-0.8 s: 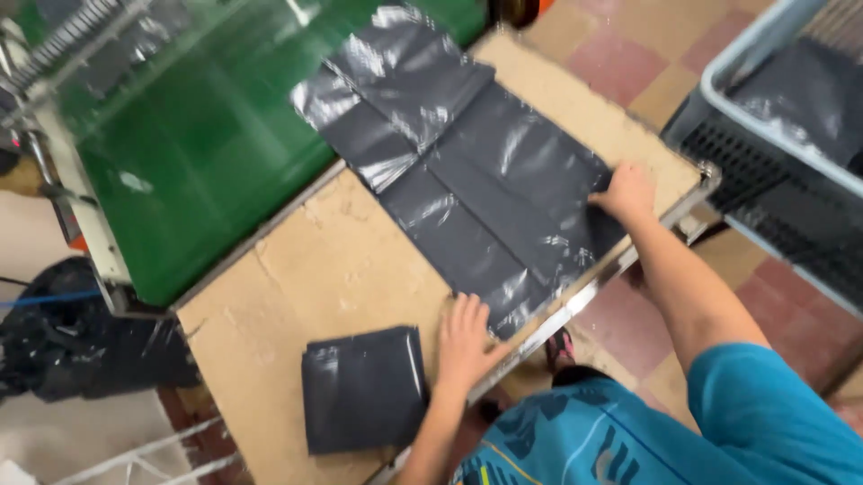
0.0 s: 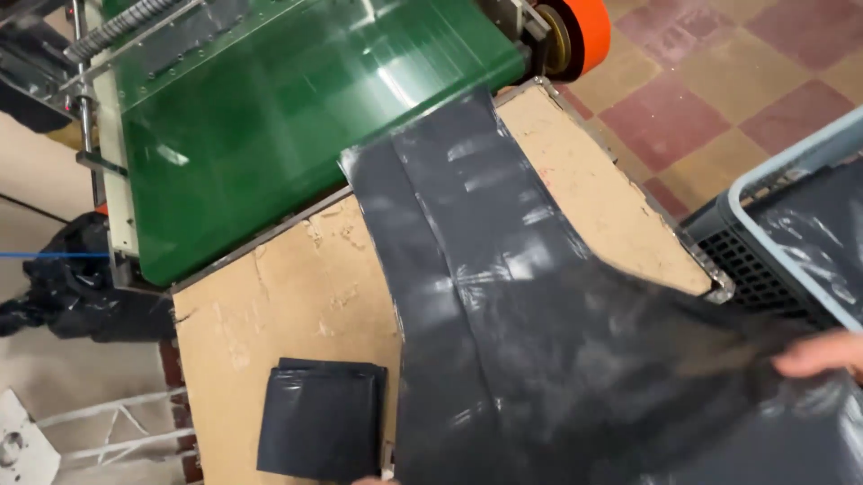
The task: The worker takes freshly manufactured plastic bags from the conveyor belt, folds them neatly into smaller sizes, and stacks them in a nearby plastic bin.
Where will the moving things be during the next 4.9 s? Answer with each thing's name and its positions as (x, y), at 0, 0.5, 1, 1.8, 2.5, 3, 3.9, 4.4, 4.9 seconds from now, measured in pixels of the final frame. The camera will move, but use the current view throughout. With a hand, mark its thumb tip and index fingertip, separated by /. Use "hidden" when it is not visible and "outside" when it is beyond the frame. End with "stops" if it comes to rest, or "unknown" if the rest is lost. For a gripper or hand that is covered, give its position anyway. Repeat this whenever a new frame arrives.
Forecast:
black plastic bag: (519, 317) (480, 242) (489, 242) (495, 280) (539, 283) (554, 310) (319, 425) (447, 410) outside
right hand: (796, 362)/(755, 317) (514, 141)/(524, 131) (488, 149)/(489, 111) (562, 332)/(540, 297) (574, 321)/(569, 330) (562, 326)/(572, 311) (352, 426)/(377, 376) (500, 407)/(494, 383) outside

